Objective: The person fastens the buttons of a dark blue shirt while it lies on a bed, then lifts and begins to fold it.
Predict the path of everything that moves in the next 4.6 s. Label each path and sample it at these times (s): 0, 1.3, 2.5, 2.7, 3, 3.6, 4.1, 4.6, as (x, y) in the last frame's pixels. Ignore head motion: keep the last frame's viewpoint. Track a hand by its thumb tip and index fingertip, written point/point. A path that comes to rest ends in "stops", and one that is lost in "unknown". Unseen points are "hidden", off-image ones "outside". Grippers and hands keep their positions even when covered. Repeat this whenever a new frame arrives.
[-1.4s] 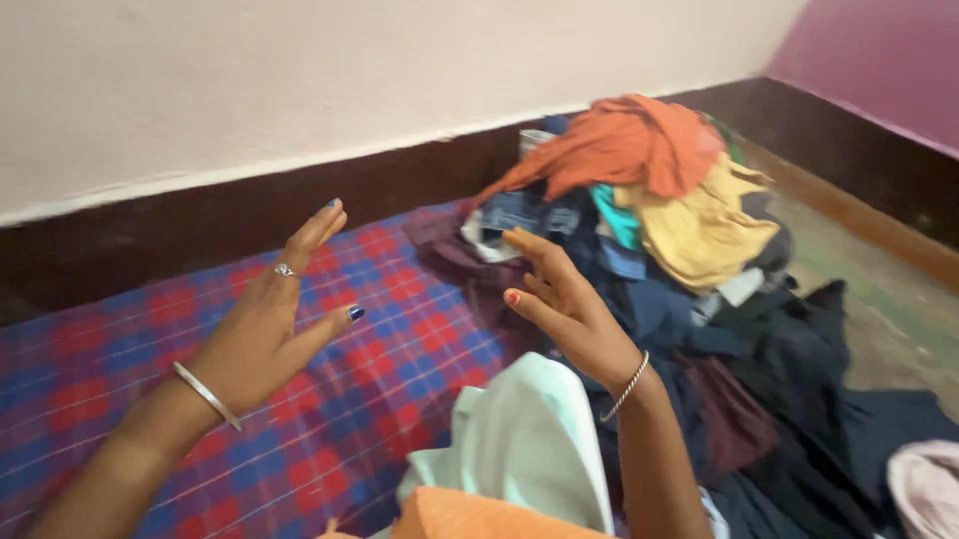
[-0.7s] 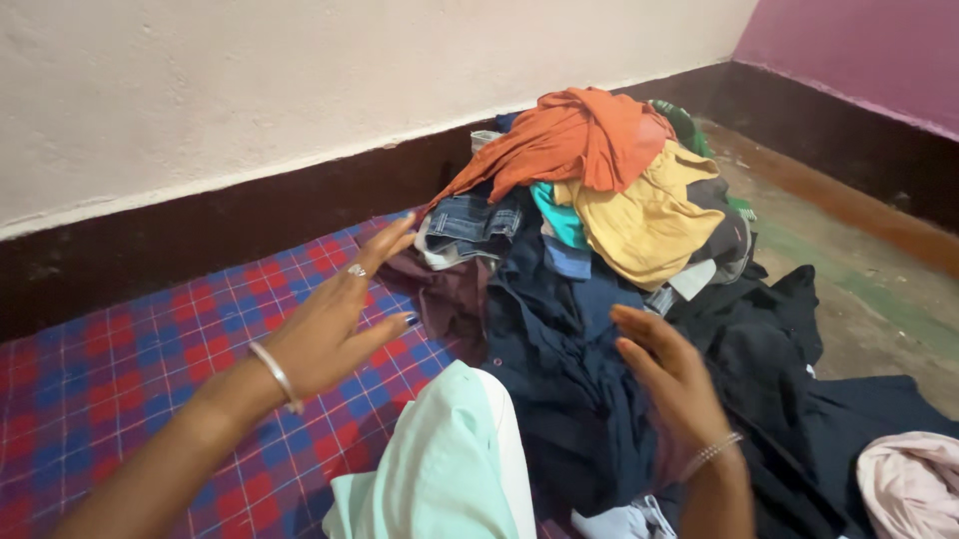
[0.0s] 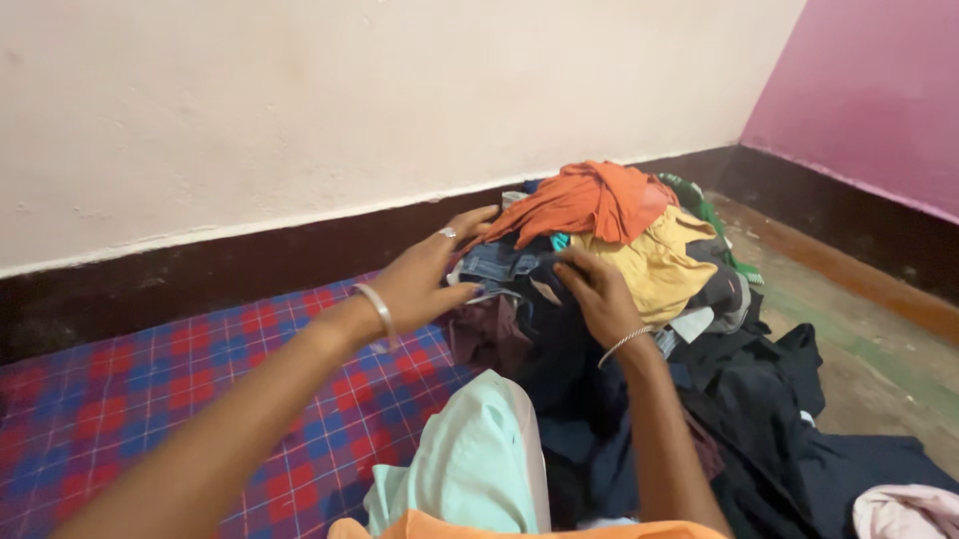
dark blue button-up shirt: (577, 367) (295, 268) (41, 424) (169, 411) (218, 453) (204, 483) (235, 506) (210, 514)
left hand: (479, 291)/(492, 204) outside outside outside (194, 422)/(156, 396) (192, 496)/(145, 464) outside/(170, 503) outside/(154, 507)
right hand: (557, 272)/(556, 264) outside (450, 113)/(470, 159) (316, 157)/(329, 151) (264, 386)/(277, 335) (299, 423)/(308, 391) (367, 448)/(376, 433) (260, 494)/(252, 471)

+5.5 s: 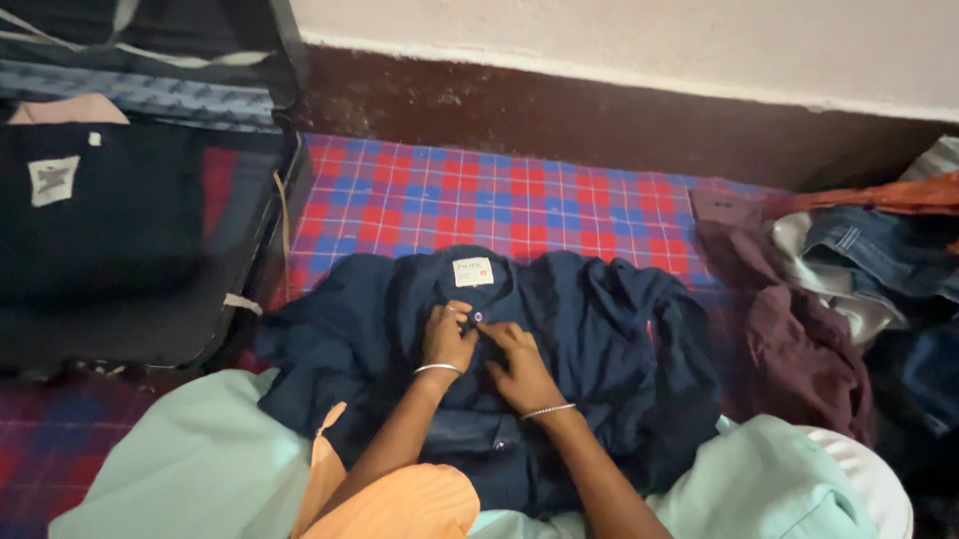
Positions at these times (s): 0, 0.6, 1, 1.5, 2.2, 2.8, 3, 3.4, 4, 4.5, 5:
dark blue button-up shirt: (487, 389) (480, 393) (483, 393) (483, 390) (483, 392) (479, 391) (480, 392) (482, 393) (481, 395) (485, 391) (489, 355)
left hand: (476, 333)/(471, 314) (475, 337)/(475, 335) (475, 336)/(474, 329) (474, 338)/(476, 333) (474, 339)/(477, 334) (471, 337)/(473, 331) (471, 337)/(473, 333) (470, 339)/(472, 335) (470, 345)/(471, 341) (410, 301)/(396, 267) (482, 347)/(479, 286)
right hand: (491, 364)/(482, 325) (485, 338)/(486, 331) (485, 336)/(487, 334) (486, 343)/(487, 337) (487, 332)/(492, 338) (486, 340)/(487, 339) (485, 343)/(486, 339) (484, 343)/(486, 340) (482, 349)/(484, 345) (546, 314)/(564, 276) (523, 313)/(527, 289)

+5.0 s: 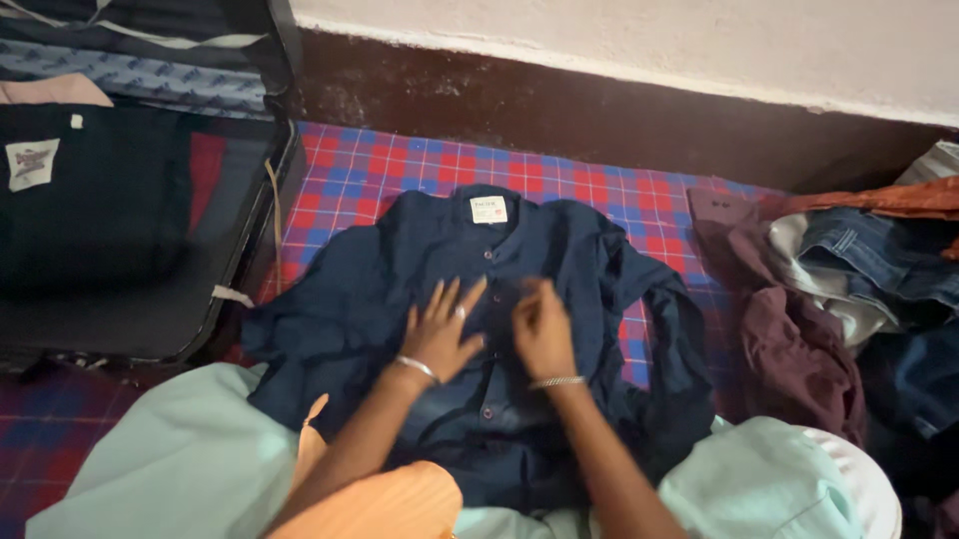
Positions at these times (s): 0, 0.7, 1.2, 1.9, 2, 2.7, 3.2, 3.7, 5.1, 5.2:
left hand: (480, 344)/(478, 281) (493, 321)/(479, 309) (486, 334)/(485, 319) (487, 318)/(481, 312) (487, 318)/(481, 314) (485, 321)/(482, 321) (481, 320)/(478, 322) (474, 327)/(472, 326) (475, 319)/(468, 318) (474, 318)/(468, 317)
right hand: (522, 310)/(526, 285) (500, 328)/(497, 310) (500, 320)/(503, 311) (493, 323)/(497, 321) (494, 324)/(499, 323) (497, 318)/(502, 317) (495, 331)/(493, 313) (495, 375)/(485, 325) (495, 361)/(482, 328) (495, 360)/(481, 327)

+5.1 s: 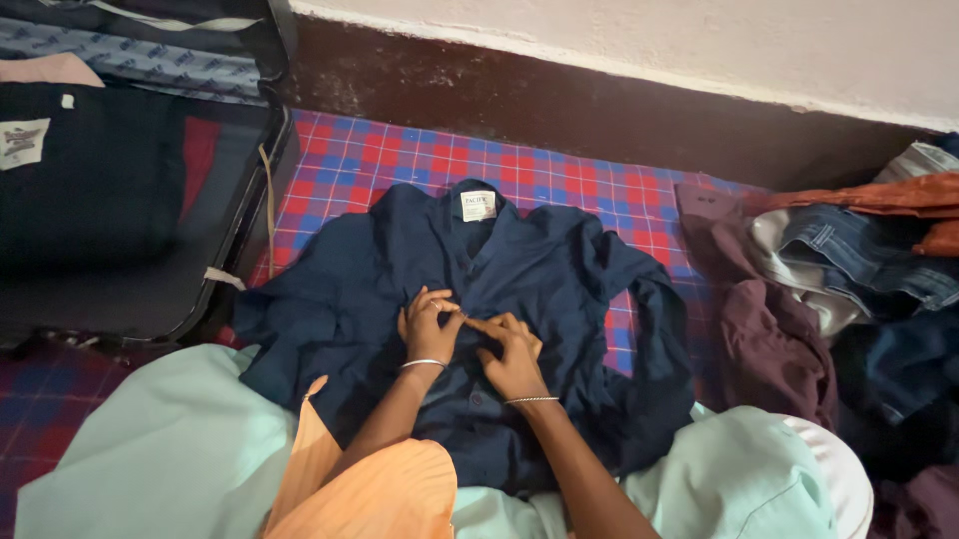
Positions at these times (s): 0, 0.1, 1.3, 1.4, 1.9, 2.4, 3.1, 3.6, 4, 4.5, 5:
dark blue button-up shirt: (470, 344) (470, 345) (473, 343) (473, 341) (474, 312) (481, 323) (482, 328) stops
left hand: (463, 314)/(456, 313) (462, 313)/(455, 312) (395, 264)/(384, 242) (382, 268)/(352, 225) (408, 248)/(367, 190) (487, 339)/(476, 272) (478, 314)/(472, 309) (474, 311)/(469, 308) (476, 312)/(470, 306) (476, 316)/(471, 312) (474, 317)/(469, 314)
right hand: (480, 355)/(468, 323) (481, 355)/(467, 322) (542, 291)/(552, 279) (547, 287)/(581, 266) (548, 249)/(580, 208) (492, 299)/(500, 282) (490, 311)/(489, 312) (488, 314)/(491, 312) (486, 310)/(489, 310) stops

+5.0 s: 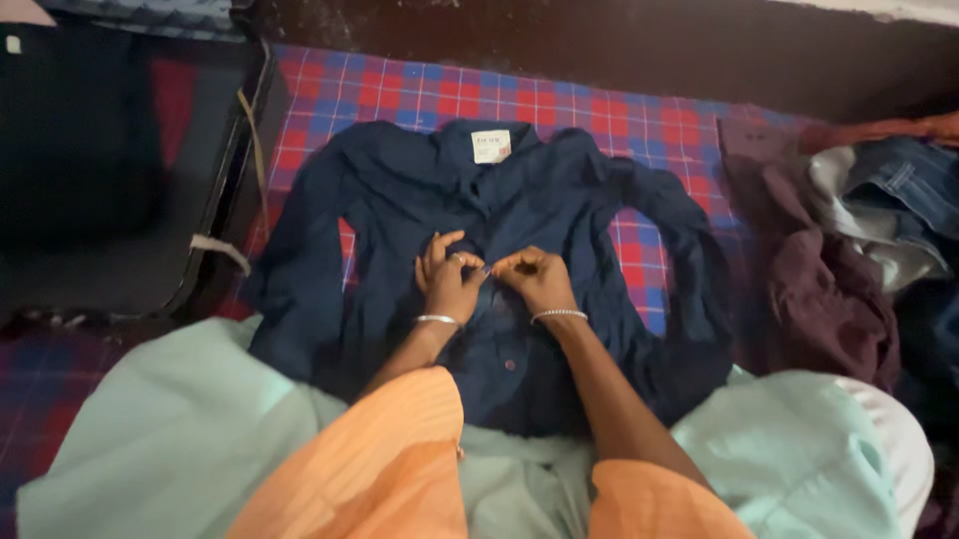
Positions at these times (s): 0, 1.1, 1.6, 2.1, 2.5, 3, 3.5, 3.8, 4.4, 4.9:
left hand: (487, 269)/(481, 267) (483, 273)/(477, 268) (359, 216)/(385, 211) (498, 321)/(499, 299) (492, 309)/(489, 304) (489, 317)/(489, 303) (494, 312)/(493, 305) stops
right hand: (500, 272)/(497, 269) (467, 347)/(472, 355) (563, 533)/(541, 521) (537, 301)/(529, 290) (518, 313)/(514, 301) (508, 314)/(515, 308) (509, 312)/(512, 309) (505, 317)/(512, 309) (509, 311)/(517, 310) (509, 326)/(514, 320)

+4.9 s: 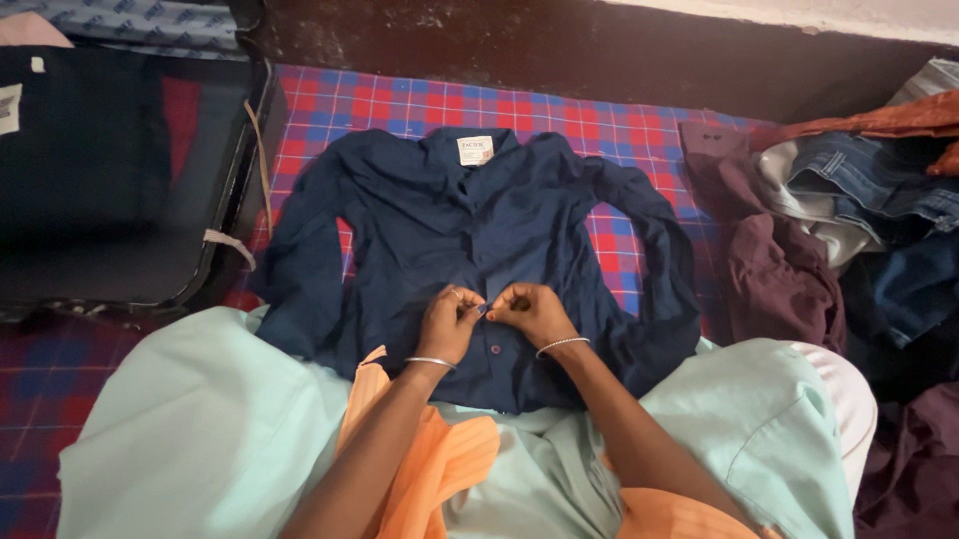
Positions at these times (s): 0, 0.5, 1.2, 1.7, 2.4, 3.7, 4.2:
dark blue button-up shirt: (479, 269) (480, 271) (480, 273) (478, 270) (479, 278) (479, 224) (481, 253)
left hand: (480, 309)/(479, 303) (481, 310)/(480, 305) (481, 313)/(481, 311) (425, 274)/(427, 267) (395, 244)/(393, 235) (412, 297)/(407, 287) (417, 336)/(402, 331)
right hand: (492, 316)/(496, 310) (493, 319)/(498, 312) (492, 314)/(508, 313) (528, 280)/(529, 271) (566, 264)/(578, 252) (511, 331)/(509, 279) (534, 337)/(525, 333)

